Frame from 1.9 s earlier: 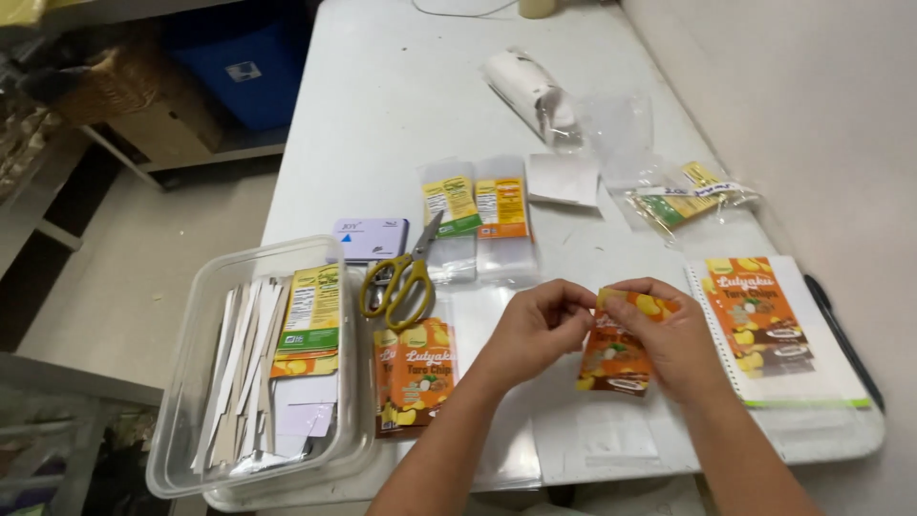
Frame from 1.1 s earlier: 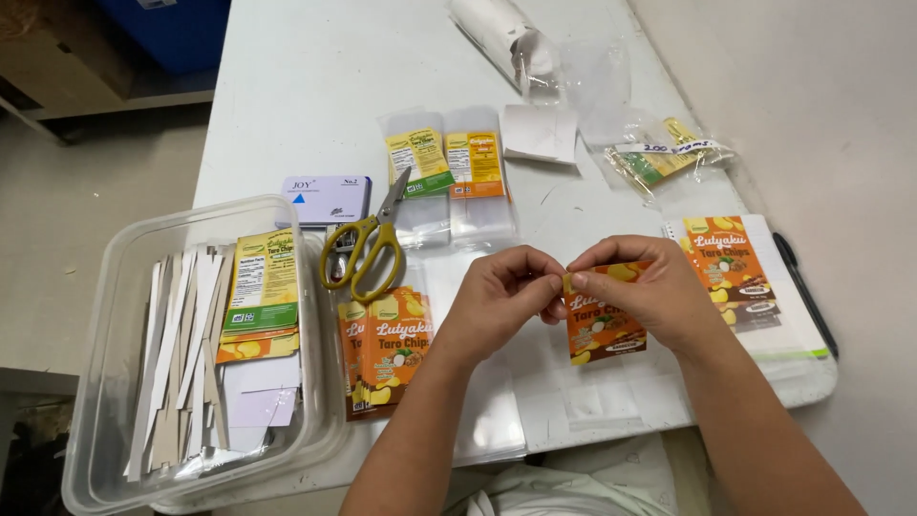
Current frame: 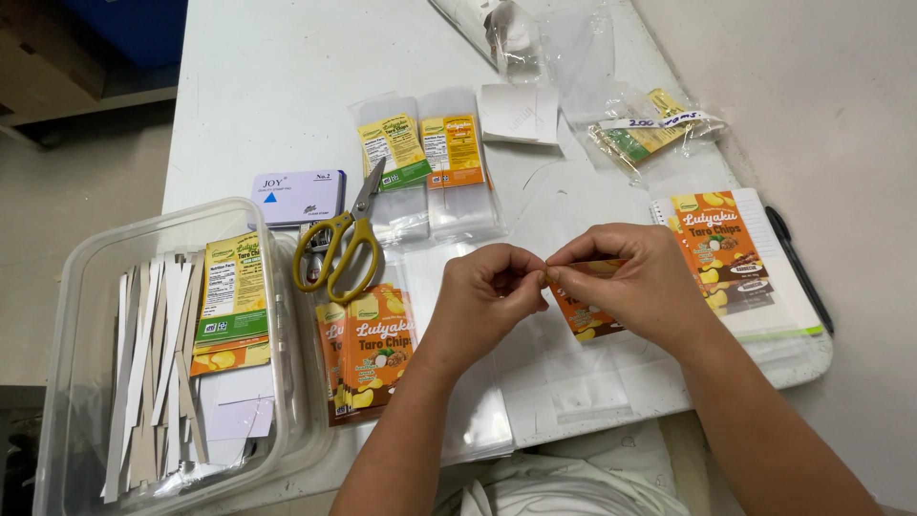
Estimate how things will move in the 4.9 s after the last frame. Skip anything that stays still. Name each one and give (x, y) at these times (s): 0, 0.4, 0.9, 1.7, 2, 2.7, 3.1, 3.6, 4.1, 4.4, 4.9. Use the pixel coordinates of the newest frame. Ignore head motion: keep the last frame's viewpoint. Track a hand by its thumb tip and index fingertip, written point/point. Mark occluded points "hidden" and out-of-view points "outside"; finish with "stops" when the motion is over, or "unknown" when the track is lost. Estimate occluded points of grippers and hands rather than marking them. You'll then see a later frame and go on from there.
orange taro chips label: (589, 298) (594, 292) (589, 294) (590, 295) (588, 291) (594, 300) (589, 298) (513, 248) (548, 264) (558, 241) (573, 227)
white label backing paper: hidden hidden hidden hidden hidden hidden hidden (505, 233) (541, 261) (531, 227) (540, 212)
left hand: (547, 280)/(546, 279) (542, 275)/(543, 273) (538, 276)/(542, 275) (544, 277)/(547, 274) (540, 273)/(544, 272) (539, 280)/(549, 282) (533, 285)/(544, 288) (540, 273)/(541, 275) (512, 263)/(523, 267) (520, 253)/(525, 260) (563, 268)/(548, 226)
right hand: (555, 279)/(549, 269) (563, 275)/(556, 268) (559, 275)/(553, 265) (557, 276)/(555, 265) (559, 279)/(553, 268) (561, 285)/(553, 275) (549, 285)/(548, 244) (533, 271)/(548, 251) (563, 259)/(560, 249) (571, 260)/(562, 255) (589, 248)/(572, 225)

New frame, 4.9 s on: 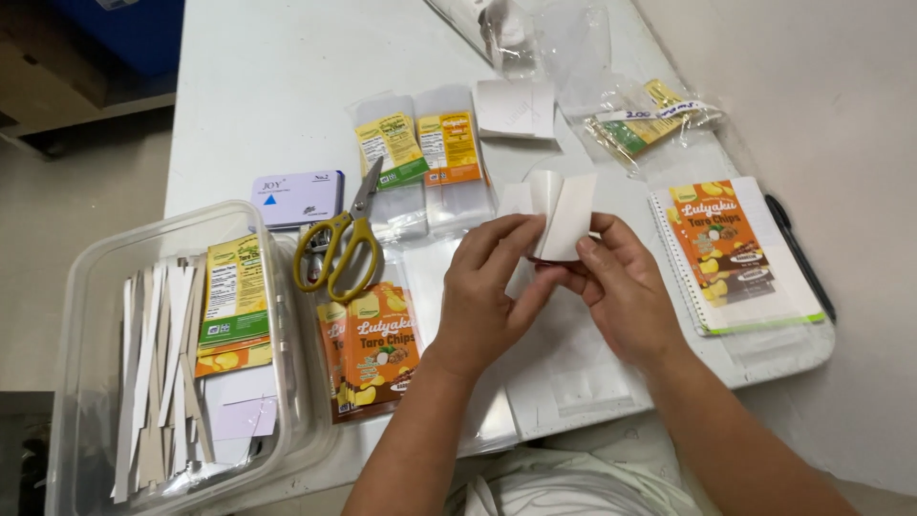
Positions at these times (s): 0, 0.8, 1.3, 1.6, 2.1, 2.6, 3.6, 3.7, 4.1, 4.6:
orange taro chips label: (567, 219) (564, 281) (564, 284) (566, 291) (567, 296) (568, 297) (569, 298) stops
left hand: (558, 260)/(541, 218) (533, 278)/(522, 256) (535, 307)/(539, 287) (538, 315)/(539, 295) (542, 320)/(540, 303) (540, 319)/(543, 282) (540, 317)/(544, 277) (541, 317)/(544, 277) (544, 320)/(545, 278) (555, 327)/(543, 290)
right hand: (584, 240)/(568, 217) (571, 274)/(573, 268) (584, 298)/(586, 272) (583, 307)/(586, 281) (586, 310)/(587, 287) (589, 311)/(589, 281) (591, 309)/(588, 272) (590, 310)/(587, 273) (589, 307)/(586, 275) (555, 269)/(556, 256)

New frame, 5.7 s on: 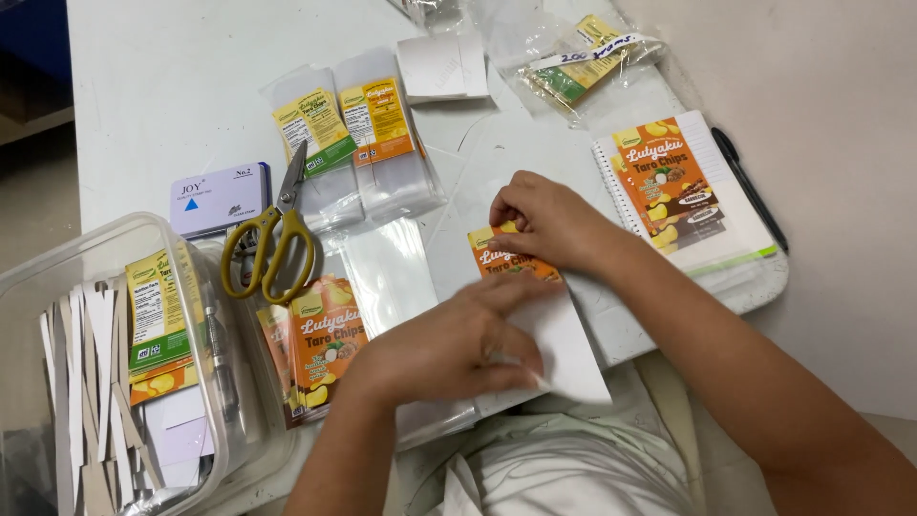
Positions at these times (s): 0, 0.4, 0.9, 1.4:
orange taro chips label: (516, 265) (511, 269) (508, 270) (580, 217)
white label backing paper: (566, 348) (416, 5) (453, 62) (453, 62)
clear plastic bag: (519, 272) (517, 279) (519, 276) (584, 218)
left hand: (542, 384)/(542, 381) (396, 33)/(406, 41) (455, 84)/(451, 45) (411, 214)/(412, 179)
right hand: (489, 248)/(502, 226) (498, 331)/(488, 242) (510, 333)/(504, 226) (590, 264)/(598, 189)

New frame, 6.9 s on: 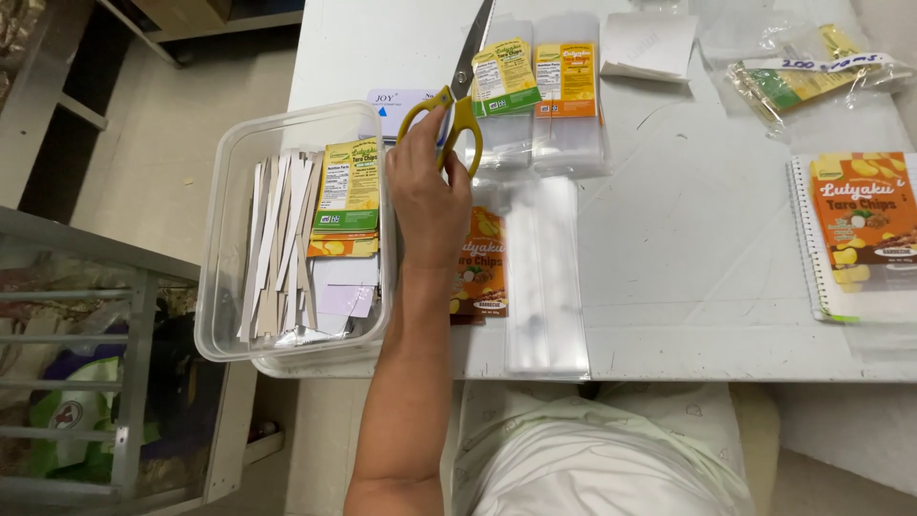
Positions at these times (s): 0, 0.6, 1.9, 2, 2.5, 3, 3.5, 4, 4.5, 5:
yellow-handled scissors: (451, 103) (444, 99) (403, 103) (402, 102) (408, 97) (452, 118) (442, 141) (448, 146) stops
orange taro chips label: (477, 261) (477, 261) (473, 244) (472, 229) (543, 166) (572, 161) (618, 176) (701, 196) (700, 199) (710, 195)
clear plastic bag: (545, 278) (545, 278) (545, 278) (545, 278) (545, 278) (545, 278) (545, 278) (551, 275) (560, 273) (494, 243)
left hand: (445, 155)/(442, 105) (451, 148)/(424, 100) (433, 156)/(378, 98) (432, 156)/(378, 98) (440, 153)/(389, 101) (449, 164)/(443, 122) (461, 165)/(466, 148) (569, 387)/(568, 316) (554, 354)/(568, 335) (453, 289)/(449, 243)

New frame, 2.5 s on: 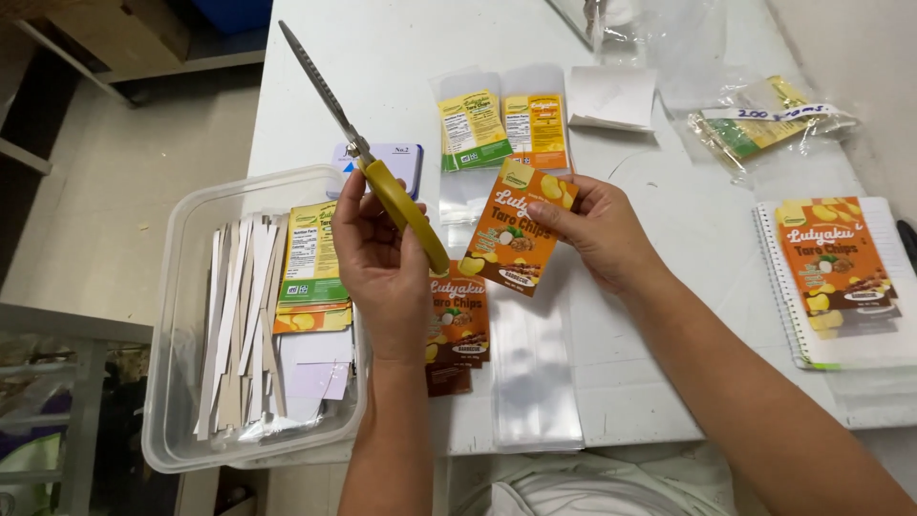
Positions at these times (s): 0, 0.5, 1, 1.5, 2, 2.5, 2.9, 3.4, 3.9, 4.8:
yellow-handled scissors: (375, 172) (422, 182) (412, 204) (418, 210) stops
orange taro chips label: (519, 228) (547, 221) (593, 233) (676, 250) (675, 252) (684, 248) (773, 217) (729, 266) (696, 355) (701, 374)
clear plastic bag: (534, 338) (534, 338) (534, 338) (533, 335) (542, 338) (473, 327) (647, 311) (674, 316) stops
left hand: (412, 224)/(355, 175) (422, 227)/(413, 187) (434, 226)/(438, 210) (561, 454)/(555, 379) (543, 425)/(556, 404) (434, 375)/(427, 330) (648, 408)/(677, 386) (651, 373)/(691, 347) (646, 318)/(647, 313) (640, 335)/(649, 336)
right hand: (519, 206)/(525, 187) (555, 197)/(557, 185) (600, 211)/(603, 194) (696, 234)/(699, 217) (696, 236)/(699, 219) (708, 232)/(713, 213) (807, 212)/(813, 212) (742, 236)/(756, 214) (674, 326)/(673, 291) (647, 342)/(650, 325)

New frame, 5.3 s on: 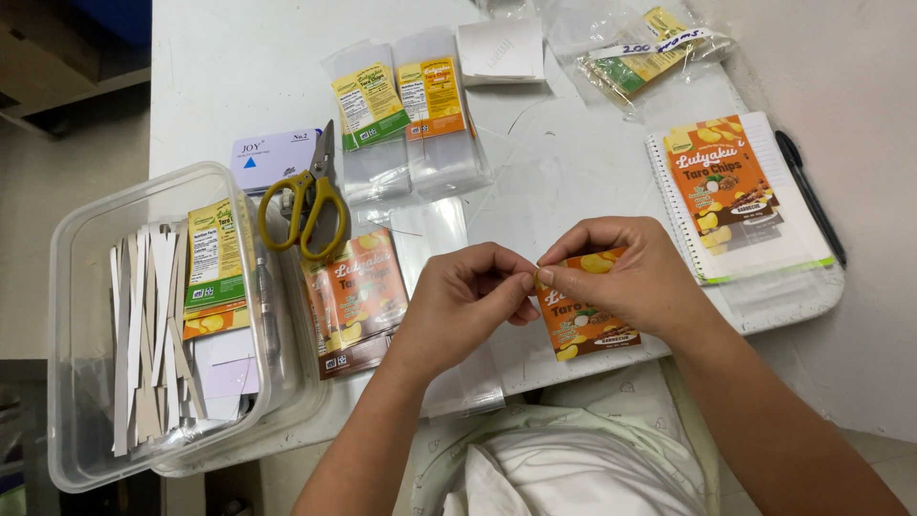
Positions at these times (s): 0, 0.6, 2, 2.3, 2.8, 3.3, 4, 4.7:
orange taro chips label: (587, 304) (581, 301) (597, 325) (596, 324) (594, 318) (592, 321) stops
left hand: (530, 284)/(537, 285) (528, 285)/(532, 286) (529, 309)/(540, 316) (530, 312)/(538, 316) (531, 304)/(536, 311) (521, 304)/(529, 311) (528, 309)/(541, 314) (528, 306)/(534, 313)
right hand: (546, 284)/(547, 269) (544, 283)/(541, 272) (552, 311)/(546, 299) (549, 313)/(546, 298) (549, 307)/(544, 295) (546, 302)/(547, 297) (550, 307)/(556, 295) (549, 312)/(546, 296)

